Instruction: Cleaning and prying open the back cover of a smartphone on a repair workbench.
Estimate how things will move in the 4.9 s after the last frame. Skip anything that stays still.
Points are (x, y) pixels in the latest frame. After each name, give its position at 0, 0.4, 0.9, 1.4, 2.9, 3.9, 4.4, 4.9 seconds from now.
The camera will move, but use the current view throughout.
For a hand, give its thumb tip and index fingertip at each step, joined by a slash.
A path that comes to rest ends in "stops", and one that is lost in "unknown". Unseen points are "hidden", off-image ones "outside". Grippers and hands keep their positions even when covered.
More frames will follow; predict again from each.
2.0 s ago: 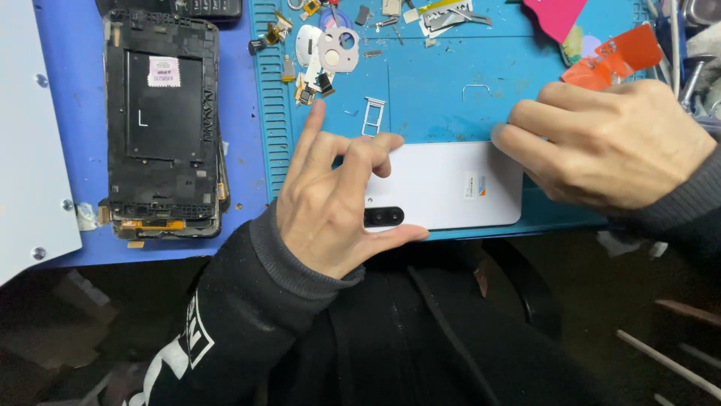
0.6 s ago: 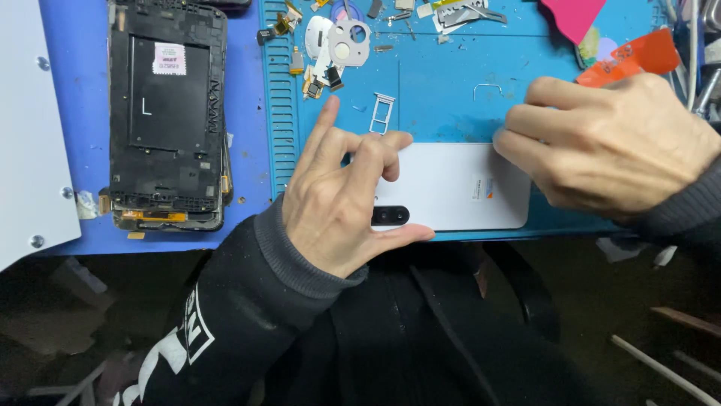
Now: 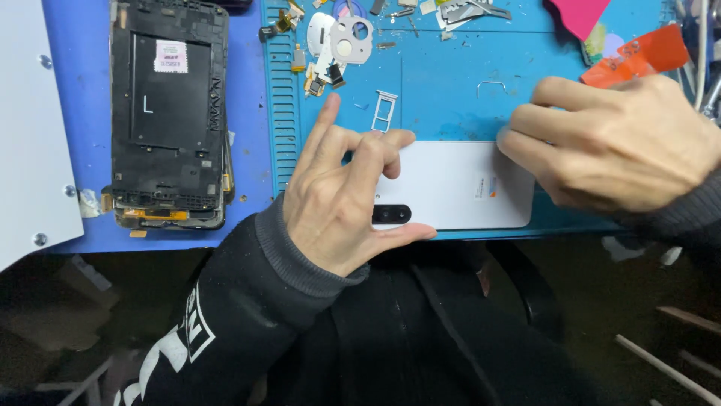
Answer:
white smartphone: (448, 186) (451, 186) (446, 186) (443, 190) (439, 199) (437, 191) stops
left hand: (429, 237)/(407, 141) (430, 239)/(409, 144) (425, 236)/(404, 141) (424, 239)/(405, 145) (419, 245)/(395, 149) (417, 241)/(398, 146) (413, 237)/(394, 148) (413, 242)/(391, 149)
right hand: (546, 157)/(528, 133) (544, 162)/(522, 137) (525, 149)/(519, 137) (500, 165)/(475, 137) (527, 176)/(490, 144) (487, 154)/(473, 136) (470, 171)/(450, 142) (528, 157)/(511, 145)

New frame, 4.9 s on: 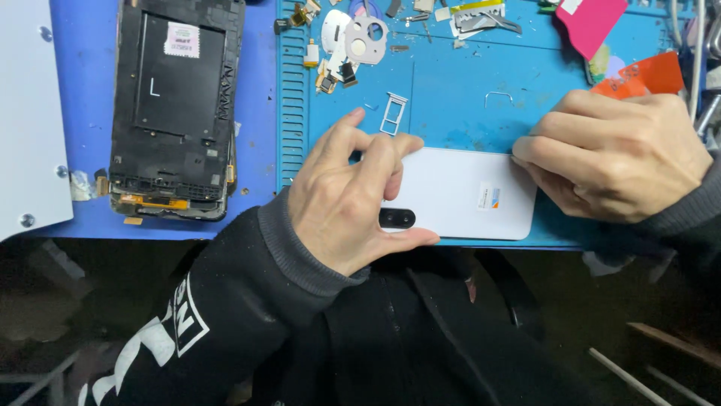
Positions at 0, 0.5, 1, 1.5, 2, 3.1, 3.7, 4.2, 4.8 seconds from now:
right hand: (541, 162)/(525, 149) (460, 168)/(449, 148) (550, 167)/(529, 147) (492, 156)/(482, 147) (501, 173)/(479, 151) (507, 173)/(492, 157) (518, 165)/(504, 155) (488, 168)/(469, 147) (542, 164)/(524, 154)

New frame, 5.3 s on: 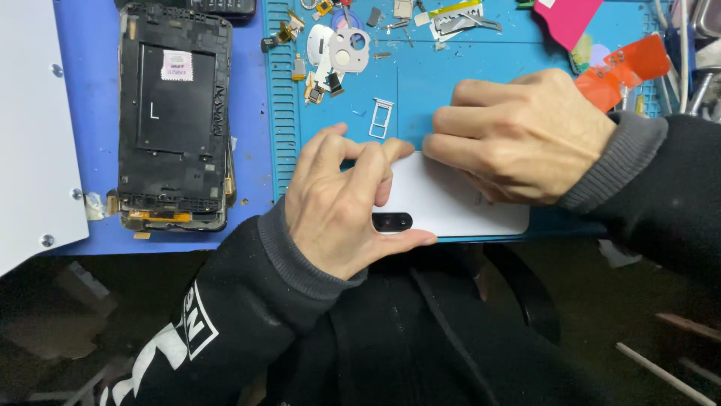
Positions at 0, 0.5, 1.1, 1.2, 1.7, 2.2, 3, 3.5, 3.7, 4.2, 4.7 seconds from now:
right hand: (469, 172)/(452, 149) (547, 163)/(526, 152) (473, 172)/(458, 153) (503, 176)/(477, 154) (520, 164)/(503, 152) (497, 175)/(473, 154) (471, 169)/(455, 157) (518, 172)/(498, 155) (540, 166)/(519, 154) (447, 164)/(438, 156) (539, 164)/(513, 151)

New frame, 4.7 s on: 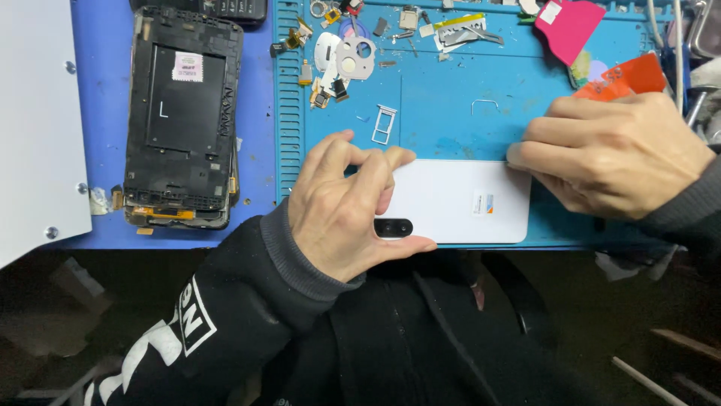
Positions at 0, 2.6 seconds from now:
white smartphone: (447, 201) (445, 218)
left hand: (427, 246)/(410, 161) (419, 157)/(415, 110)
right hand: (542, 167)/(517, 155) (599, 262)/(578, 185)

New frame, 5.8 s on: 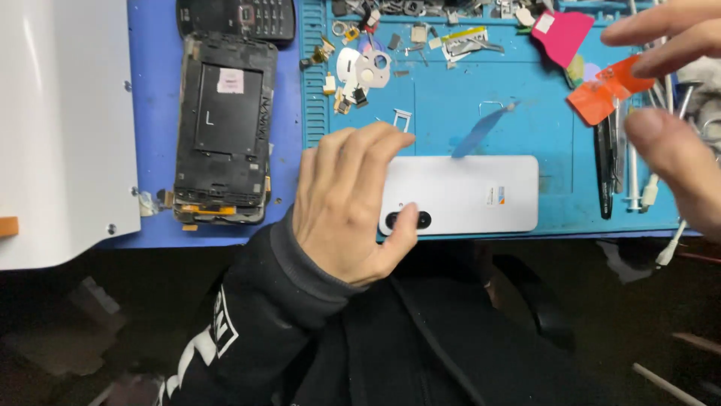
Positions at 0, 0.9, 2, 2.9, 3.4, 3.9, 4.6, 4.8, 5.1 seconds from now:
white smartphone: (457, 195) (455, 195) (449, 192) (446, 191) (452, 196) (452, 194) (439, 193) stops
left hand: (397, 202)/(397, 132) (441, 242)/(424, 154) (406, 261)/(398, 131) (407, 246)/(387, 153) (410, 248)/(382, 159) (397, 251)/(365, 142) (389, 246)/(368, 149) (388, 244)/(366, 151) (388, 242)/(358, 161)
right hand: (603, 169)/(617, 82) (467, 169)/(475, 150) (532, 171)/(507, 156) (452, 173)/(436, 153) (516, 177)/(484, 157) (526, 161)/(515, 151) (441, 167)/(422, 152) (425, 168)/(407, 153) (418, 169)/(389, 154)

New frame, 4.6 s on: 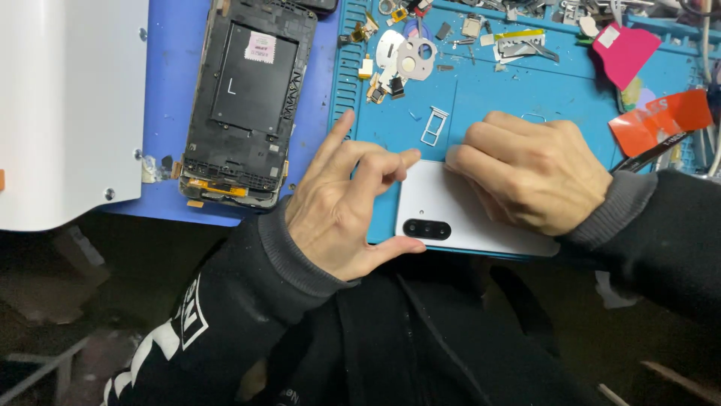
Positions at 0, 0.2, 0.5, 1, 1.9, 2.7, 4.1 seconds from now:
white smartphone: (478, 209) (479, 211) (478, 213) (478, 211) (484, 216) (495, 215) (489, 211)
left hand: (412, 253)/(412, 152) (411, 251)/(410, 154) (412, 249)/(401, 163) (408, 249)/(407, 155) (433, 255)/(437, 136) (439, 258)/(437, 159) (424, 253)/(413, 155)
right hand: (480, 178)/(464, 160) (463, 177)/(448, 158) (456, 177)/(430, 158) (486, 185)/(458, 157) (488, 194)/(466, 164) (593, 200)/(568, 173) (481, 183)/(460, 160)

